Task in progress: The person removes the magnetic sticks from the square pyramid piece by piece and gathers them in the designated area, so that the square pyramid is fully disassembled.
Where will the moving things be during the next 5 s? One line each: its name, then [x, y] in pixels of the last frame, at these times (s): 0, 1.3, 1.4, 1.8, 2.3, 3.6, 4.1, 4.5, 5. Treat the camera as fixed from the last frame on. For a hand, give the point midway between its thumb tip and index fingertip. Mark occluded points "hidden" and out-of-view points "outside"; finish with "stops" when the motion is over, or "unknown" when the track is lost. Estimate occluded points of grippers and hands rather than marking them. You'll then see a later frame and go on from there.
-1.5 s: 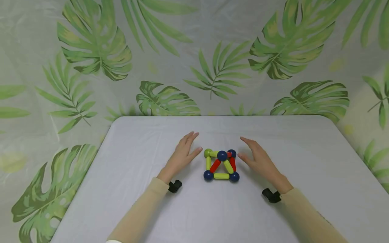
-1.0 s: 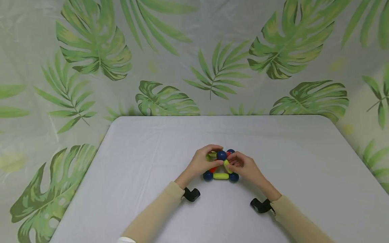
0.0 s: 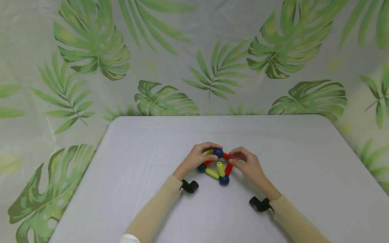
blue magnetic ball: [218, 153] [220, 150] [220, 151] [222, 150] [223, 153] [220, 155] [211, 142] [205, 135] [205, 131]
blue magnetic ball: [201, 168] [208, 151] [208, 151] hidden hidden [227, 155] stops
blue magnetic ball: [224, 180] [204, 173] [204, 172] [201, 167] hidden hidden hidden [203, 154] [203, 154]
blue magnetic ball: hidden [229, 175] [229, 175] [222, 178] [206, 177] [199, 174] [202, 178] stops
lime green magnetic ball: hidden [231, 152] [230, 153] [235, 159] [231, 174] [225, 180] [228, 181] stops
lime green magnetic stick: [221, 169] [208, 165] [208, 165] [210, 160] [213, 154] [210, 154] stops
red magnetic stick: [226, 156] [224, 165] [224, 166] [220, 166] [208, 170] hidden [208, 167] stops
red magnetic stick: [208, 163] [212, 151] [212, 151] [215, 148] hidden hidden [225, 156] stops
lime green magnetic stick: [210, 153] [227, 151] [227, 152] [230, 155] [228, 164] [223, 169] stops
lime green magnetic stick: [212, 173] hidden hidden hidden hidden [213, 155] stops
red magnetic stick: [229, 169] [217, 174] [216, 174] [211, 170] hidden [202, 170] [203, 165] stops
lime green magnetic stick: hidden [230, 163] [230, 163] [229, 167] [219, 176] [212, 177] [215, 179] stops
left hand: [222, 152] [224, 150] [224, 150] [224, 148] [227, 153] [223, 155] [214, 141] [208, 135] [208, 130]

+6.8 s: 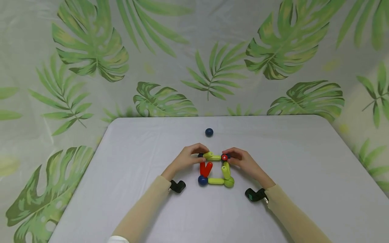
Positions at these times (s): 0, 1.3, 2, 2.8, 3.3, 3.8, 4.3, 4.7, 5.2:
lime green magnetic stick: [207, 155] [178, 134] stops
red magnetic stick: [208, 169] [208, 169] [207, 168] [205, 162] [176, 139] stops
red magnetic stick: [224, 157] [224, 157] [224, 157] [224, 157] [224, 157] [224, 157] [224, 157] [218, 158] [191, 142]
left hand: [210, 155] [182, 134] [211, 167] [208, 161] [180, 140] [180, 137] [216, 151] [219, 158] [191, 142]

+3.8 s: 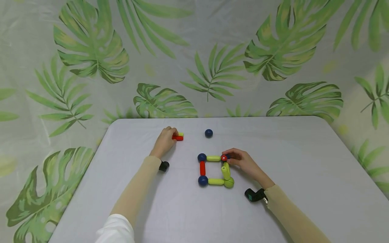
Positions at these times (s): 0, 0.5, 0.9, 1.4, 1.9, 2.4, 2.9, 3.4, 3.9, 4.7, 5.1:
red magnetic stick: [224, 158] [224, 158] [218, 158] [190, 143] [177, 142] stops
lime green magnetic stick: [226, 173] [226, 173] [226, 173] [226, 173] [226, 173] [226, 173] [222, 174] [202, 160] [177, 145] stops
left hand: [180, 138] [216, 152] [218, 159] [191, 143] [176, 140] [206, 153] [222, 172] [201, 158] [177, 145] [210, 161] [212, 157]

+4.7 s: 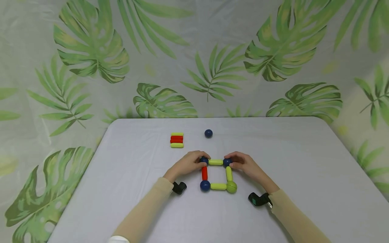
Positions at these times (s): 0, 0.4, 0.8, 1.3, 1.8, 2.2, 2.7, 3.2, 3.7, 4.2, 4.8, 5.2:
blue magnetic ball: [204, 161] [205, 156] [206, 141] [216, 131] stops
lime green magnetic stick: [216, 162] [217, 160] [216, 161] [216, 161] [216, 161] [216, 161] [215, 158] [187, 149] [178, 149] stops
red magnetic stick: [204, 173] [204, 173] [204, 173] [204, 173] [204, 173] [204, 173] [204, 173] [204, 173] [204, 173] [205, 173] [192, 156] [177, 153]
left hand: [210, 161] [212, 157] [212, 141] [220, 131] [220, 131] [219, 145] [218, 159] [190, 150] [182, 148] [209, 171] [194, 157] [179, 152]

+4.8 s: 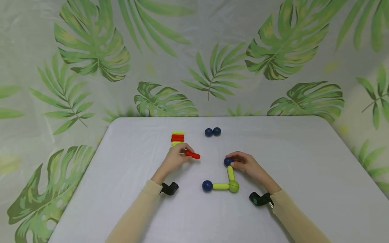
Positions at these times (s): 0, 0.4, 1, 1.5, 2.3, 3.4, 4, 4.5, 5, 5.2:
blue magnetic ball: [229, 161] [228, 162] [228, 161] [228, 162] [229, 162] [228, 162] [228, 162] [231, 163] [238, 169] [237, 174]
blue magnetic ball: [207, 186] [207, 186] [207, 186] [208, 179] [211, 138] stops
lime green magnetic ball: [234, 186] [234, 186] [234, 186] [234, 186] [234, 186] [234, 186] [234, 186] [230, 187] [214, 176] [213, 173]
red magnetic stick: [193, 155] [178, 152] stops
lime green magnetic stick: [221, 186] [221, 186] [221, 186] [221, 186] [221, 186] [221, 185] [179, 156] [178, 156] stops
left hand: [195, 155] [180, 151] [208, 180] [215, 179] [216, 139] [223, 183] [182, 157] [178, 156] [209, 169] [218, 174]
right hand: [230, 159] [230, 159] [230, 159] [230, 159] [230, 159] [231, 159] [231, 160] [233, 161] [237, 166] [236, 168]

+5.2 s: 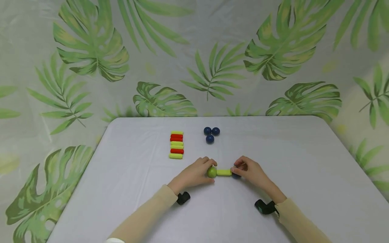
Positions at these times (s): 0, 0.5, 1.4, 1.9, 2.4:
lime green magnetic ball: [212, 172] [206, 153] [202, 142] [200, 137] [200, 137]
left hand: [217, 173] [212, 153] [213, 142] [219, 171] unknown

